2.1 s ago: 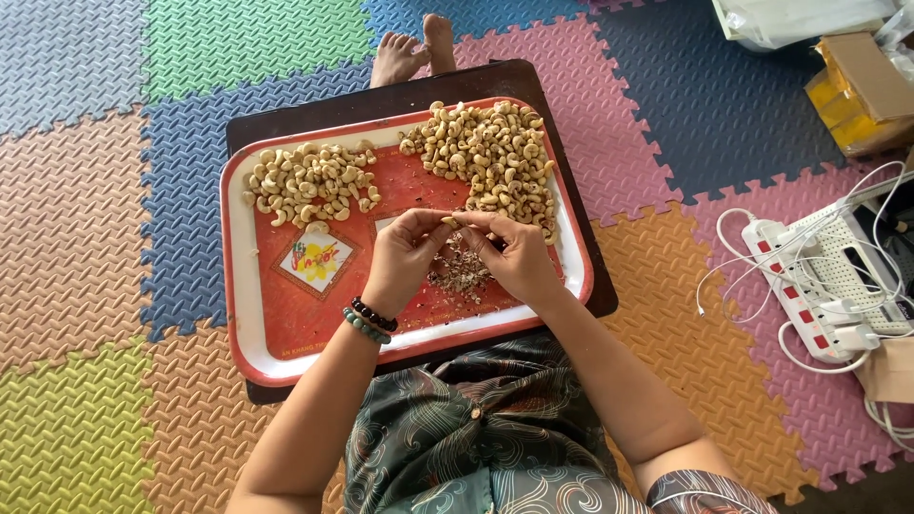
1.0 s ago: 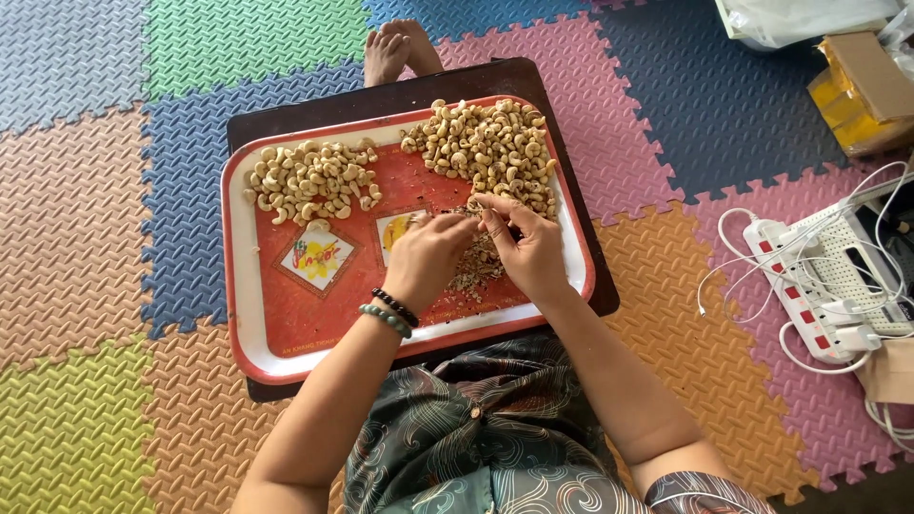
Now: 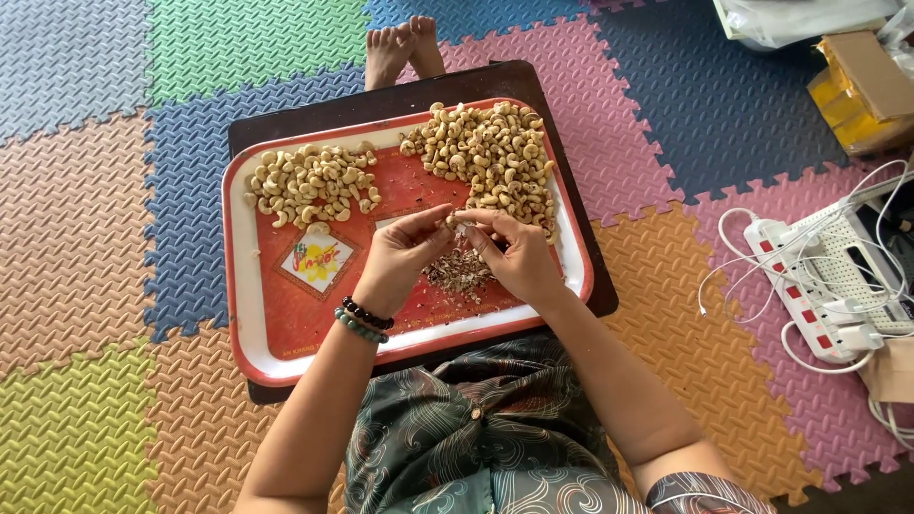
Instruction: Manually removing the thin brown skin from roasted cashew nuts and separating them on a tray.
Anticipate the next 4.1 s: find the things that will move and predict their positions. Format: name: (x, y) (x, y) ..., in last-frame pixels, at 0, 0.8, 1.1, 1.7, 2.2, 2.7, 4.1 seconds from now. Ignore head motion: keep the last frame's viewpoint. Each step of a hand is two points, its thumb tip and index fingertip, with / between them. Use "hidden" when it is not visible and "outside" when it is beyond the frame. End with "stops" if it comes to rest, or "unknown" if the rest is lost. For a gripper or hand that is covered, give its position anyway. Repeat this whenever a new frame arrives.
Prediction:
left hand: (447, 234)/(444, 207) (448, 233)/(448, 213) (447, 235)/(449, 214) (449, 240)/(444, 221) (448, 235)/(444, 227) stops

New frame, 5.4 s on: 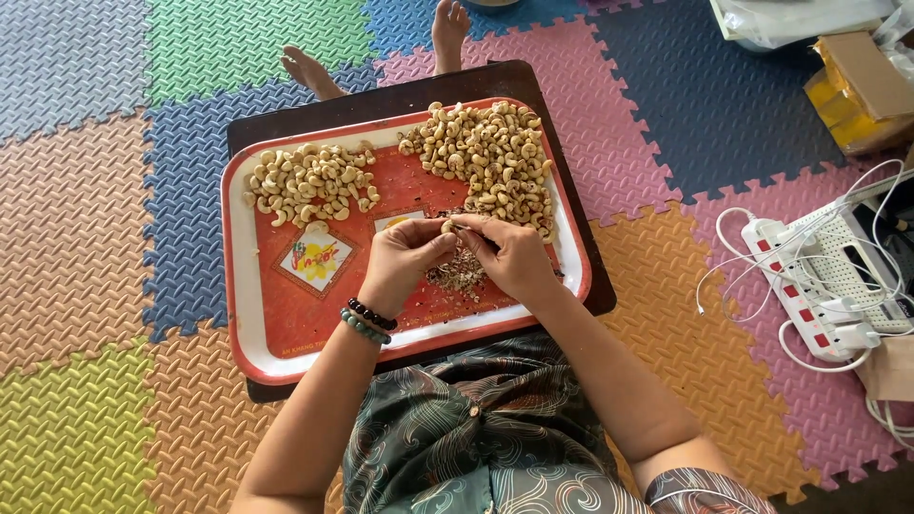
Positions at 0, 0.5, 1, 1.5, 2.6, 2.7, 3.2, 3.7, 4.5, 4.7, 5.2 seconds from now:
left hand: (449, 236)/(443, 224) (452, 240)/(444, 222) (451, 241)/(442, 223) (451, 239)/(443, 224) (433, 219)/(439, 209) (432, 220)/(439, 210) (434, 224)/(440, 214) (428, 216)/(435, 217) (446, 233)/(439, 208) stops

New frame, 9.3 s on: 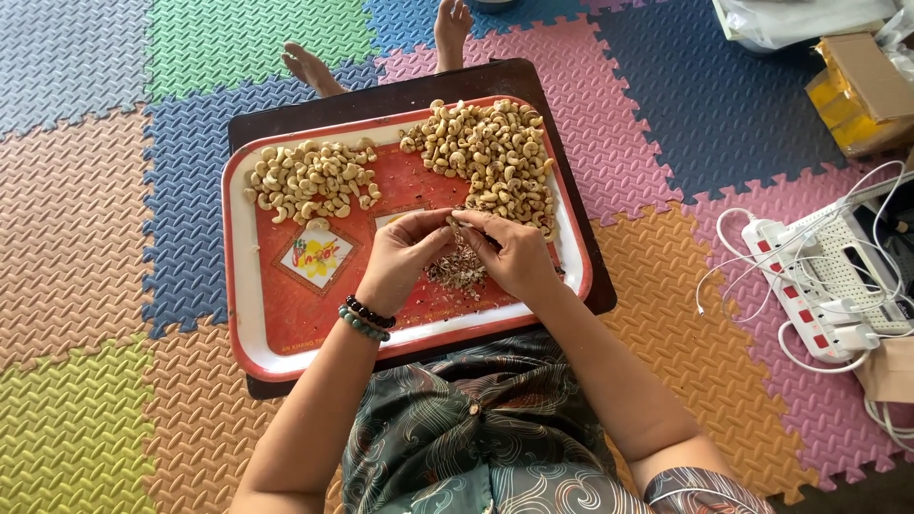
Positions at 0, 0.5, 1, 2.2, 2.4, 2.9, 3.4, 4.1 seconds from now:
cashew nut: hidden hidden hidden (463, 224) (445, 212) (451, 219) stops
right hand: (461, 229)/(454, 217) (465, 225)/(457, 215) (468, 223)/(457, 208) (455, 238)/(465, 177) (463, 227)/(453, 199) (457, 233)/(451, 211) (461, 232)/(448, 213) (458, 233)/(448, 220)

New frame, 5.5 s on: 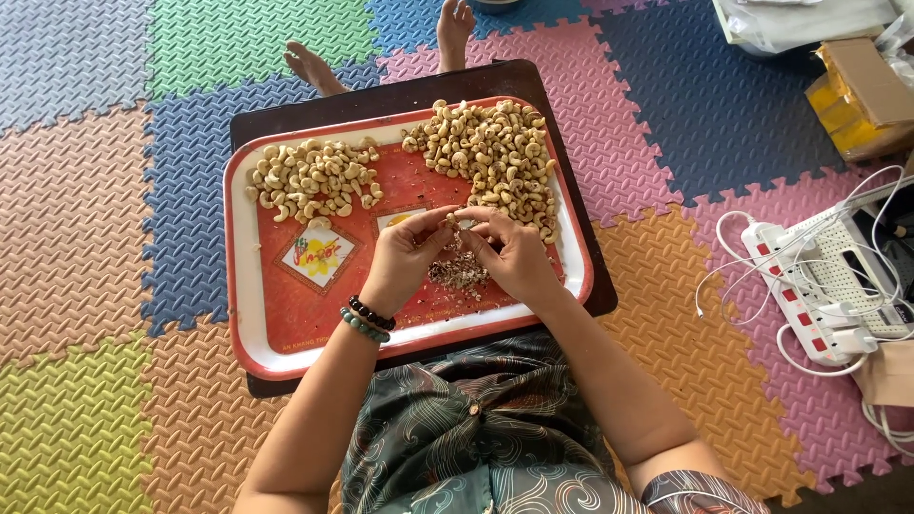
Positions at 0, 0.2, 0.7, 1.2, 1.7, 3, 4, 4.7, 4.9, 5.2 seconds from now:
red and white plastic tray: (408, 236) (408, 236) (408, 236) (408, 236) (408, 236) (408, 236) (427, 243) (399, 208) (396, 199) (404, 192)
small dark-handled peeling knife: (493, 240) (493, 240) (507, 247) (496, 245) (510, 250) (554, 222) (623, 250) (588, 237) (584, 239) (579, 225)
left hand: (448, 230)/(450, 207) (445, 230)/(448, 210) (444, 226)/(452, 219) (438, 219)/(450, 217) (444, 224)/(450, 227) (457, 261)/(456, 251) (474, 306)/(483, 292) (382, 224)/(396, 212) (374, 208)/(383, 198) (372, 196)/(375, 184)
right hand: (460, 235)/(457, 216) (460, 234)/(457, 216) (464, 234)/(453, 218) (464, 231)/(455, 213) (469, 231)/(459, 213) (514, 222)/(510, 190) (606, 250)/(629, 212) (575, 240)/(594, 201) (566, 245)/(592, 198) (545, 230)/(553, 172)

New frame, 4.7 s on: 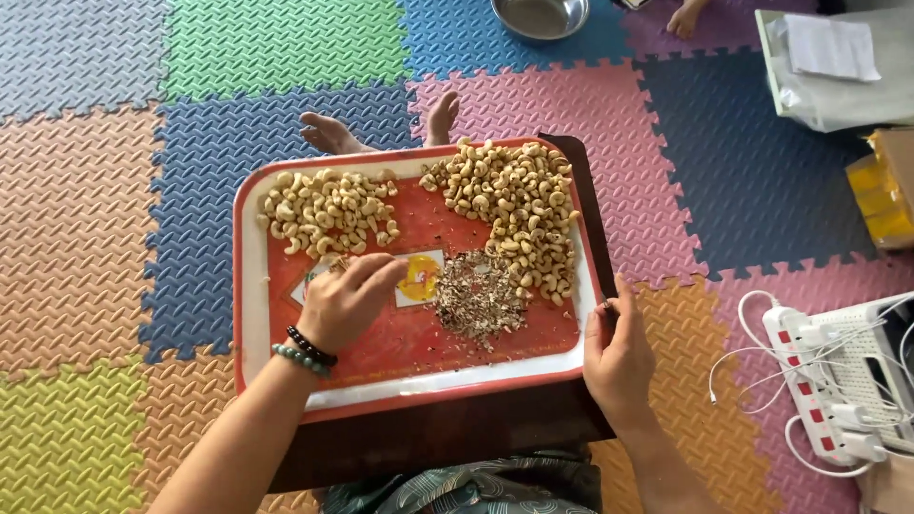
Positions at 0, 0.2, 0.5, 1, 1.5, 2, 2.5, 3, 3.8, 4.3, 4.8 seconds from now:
small dark-handled peeling knife: (608, 314) (603, 316) (601, 301) (596, 252) (576, 258) (554, 263) (531, 269) (526, 275) stops
cashew nut: hidden hidden hidden hidden (482, 165) (476, 240) (464, 237) (478, 250) (480, 260) stops
left hand: (390, 271)/(407, 263) (384, 255)/(395, 247) (383, 238)/(387, 225) (475, 135)/(476, 130) (480, 170)/(487, 157) (472, 252)/(475, 226) (466, 252)/(463, 221) (476, 266)/(474, 232) (480, 269)/(486, 243) stops
right hand: (593, 314)/(620, 278) (583, 317)/(618, 275) (563, 298)/(581, 241) (566, 252)/(594, 203) (632, 461)/(558, 349) outside/(544, 508) (509, 255)/(497, 229) (490, 268)/(489, 242) (485, 274)/(487, 249) stops

